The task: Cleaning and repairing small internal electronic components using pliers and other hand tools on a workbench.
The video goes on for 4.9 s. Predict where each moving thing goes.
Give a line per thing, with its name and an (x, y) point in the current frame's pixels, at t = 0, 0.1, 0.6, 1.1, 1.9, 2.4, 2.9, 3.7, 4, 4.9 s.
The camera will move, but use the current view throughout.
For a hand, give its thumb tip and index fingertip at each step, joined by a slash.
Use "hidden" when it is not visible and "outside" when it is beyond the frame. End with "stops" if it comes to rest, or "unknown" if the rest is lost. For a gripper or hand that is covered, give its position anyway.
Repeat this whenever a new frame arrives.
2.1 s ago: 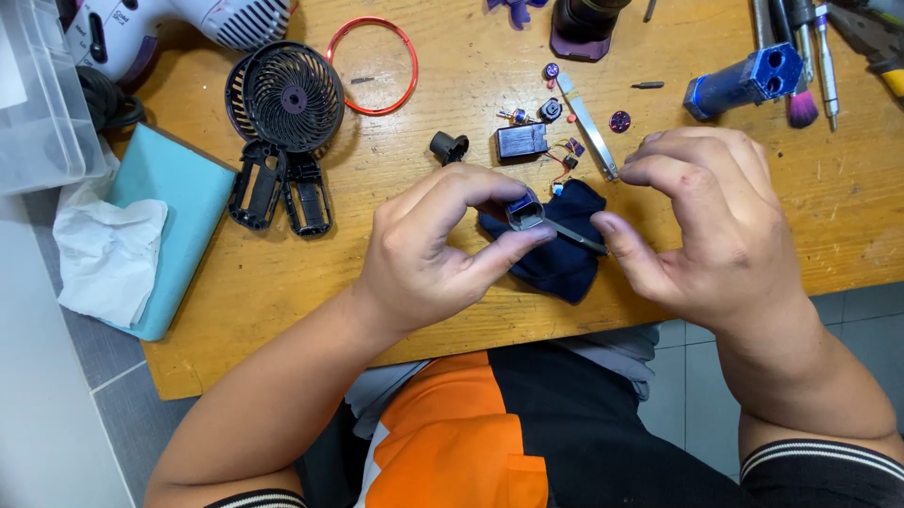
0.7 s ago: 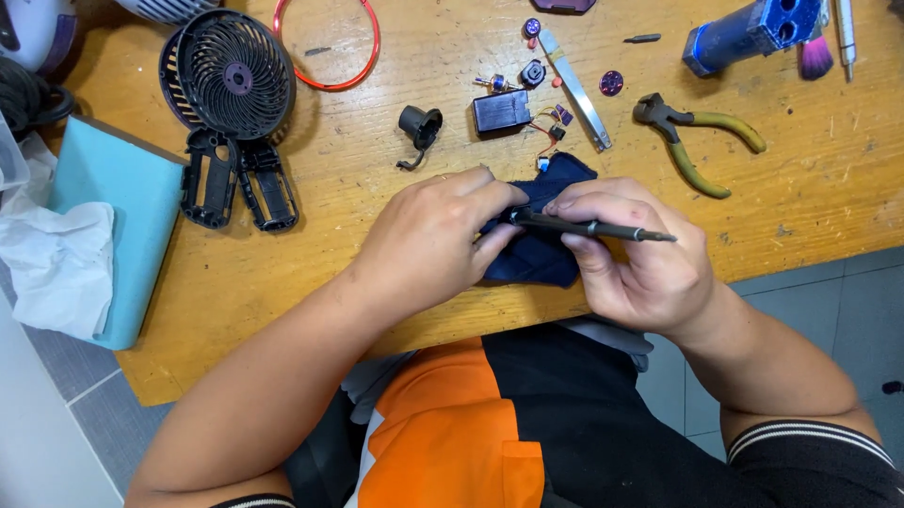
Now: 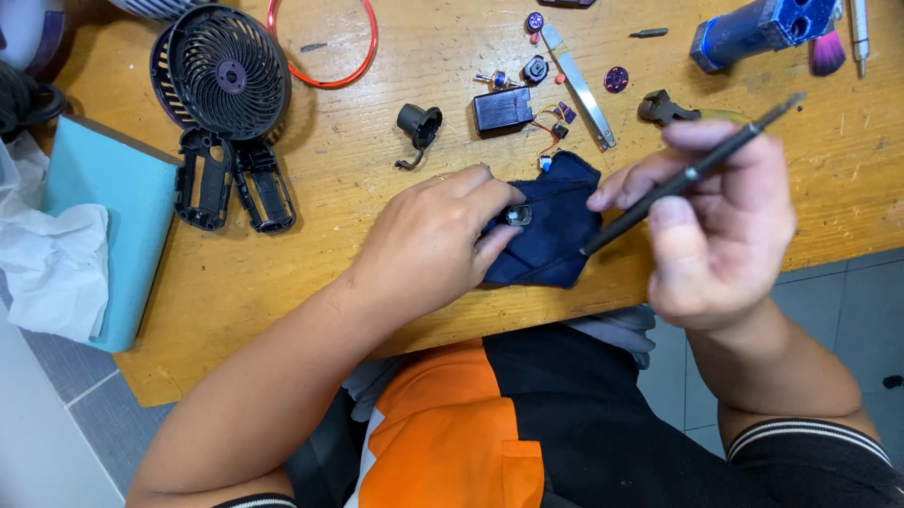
small cylindrical motor housing: (517, 216) (516, 217) (516, 215) (532, 214) (527, 218) (514, 223) (508, 219) (528, 214) (527, 209) (580, 270)
black precision screwdriver: (685, 178) (698, 152) hidden hidden hidden hidden hidden hidden hidden hidden
clear plastic cup of bits: hidden hidden hidden hidden outside outside outside outside outside (619, 192)
short metal screwdriver bit: (784, 109) (715, 84) outside outside outside outside outside hidden hidden hidden
left hand: (515, 230)/(511, 203) (514, 231)/(512, 205) (515, 233)/(515, 204) (537, 235)/(538, 202) (534, 234)/(532, 200) (528, 234)/(517, 208) (532, 227)/(514, 209) (534, 230)/(534, 200) (532, 225)/(531, 191) (579, 267)/(582, 251)
right hand: (655, 200)/(656, 153) (688, 179)/(677, 118) outside outside outside outside outside outside outside (645, 245)/(639, 209)

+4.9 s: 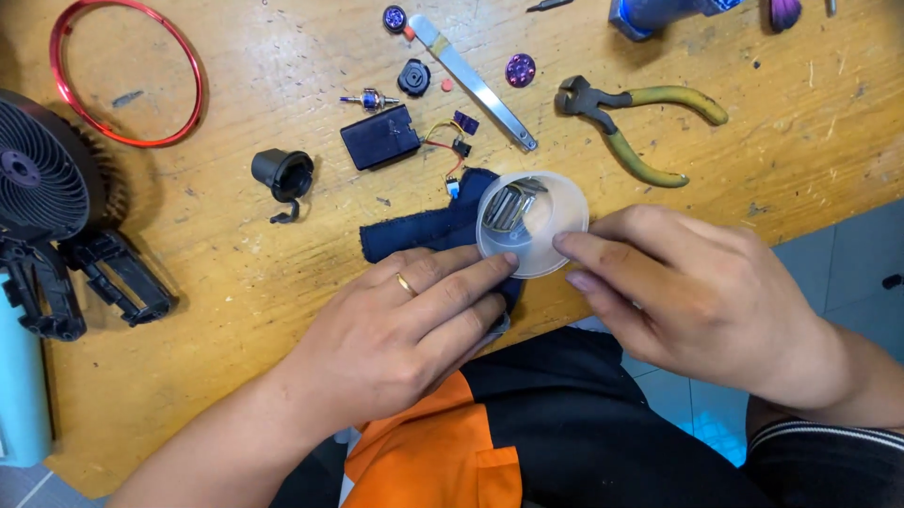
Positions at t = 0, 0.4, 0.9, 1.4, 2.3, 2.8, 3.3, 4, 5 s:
right hand: (578, 273)/(565, 232) (555, 258)/(542, 209) (564, 251)/(547, 201) (574, 243)/(524, 185) (606, 253)/(575, 215) (600, 253)/(565, 217) (605, 254)/(550, 190) (583, 273)/(535, 222) (528, 222)/(526, 203)

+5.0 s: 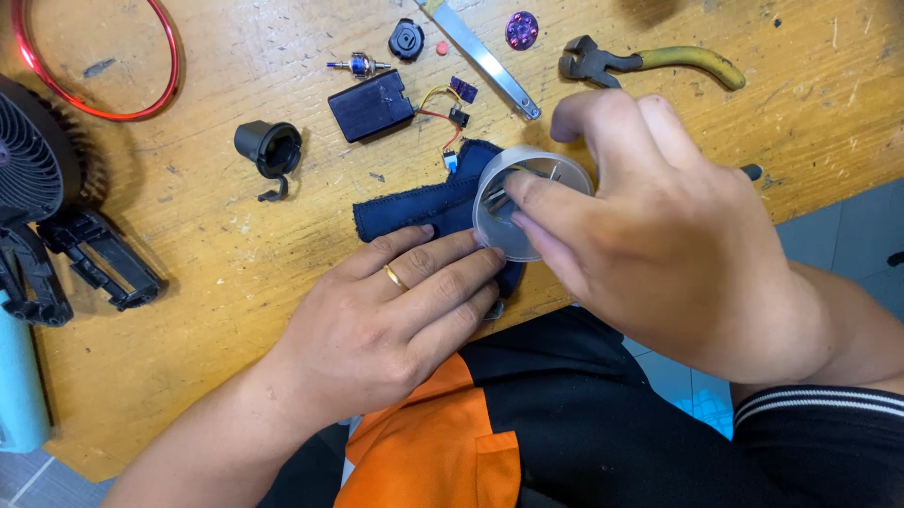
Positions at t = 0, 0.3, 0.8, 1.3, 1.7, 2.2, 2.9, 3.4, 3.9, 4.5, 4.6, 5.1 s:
small cylindrical motor housing: (493, 310) (494, 308) (495, 307) (497, 308) (494, 307) (482, 310) (455, 287) (438, 272) (464, 268) (435, 246) (433, 243) (425, 239)
black precision screwdriver: (750, 172) (730, 160) (720, 164) (720, 158) (720, 153) hidden hidden hidden hidden (394, 171) (390, 169) (373, 169)
clear plastic cup of bits: (531, 203) (528, 200) (530, 197) (532, 201) (535, 203) (535, 191) outside outside stops
thin metal screwdriver bit: hidden hidden hidden hidden hidden hidden hidden hidden outside (341, 58) (340, 59) (321, 55)
left hand: (484, 304)/(489, 292) (488, 301)/(488, 295) (496, 306)/(490, 296) (493, 304)/(494, 293) (497, 308)/(490, 292) (487, 325)/(482, 292) (465, 302)/(463, 265) (450, 295)/(447, 253) (476, 302)/(472, 253) (444, 274)/(436, 233) (442, 272)/(434, 234) (433, 268)/(423, 230)
right hand: (530, 199)/(527, 178) (524, 181)/(523, 182) (535, 173)/(552, 175) (551, 171)/(543, 177) (525, 195)/(521, 189) (524, 213)/(539, 183) outside unknown

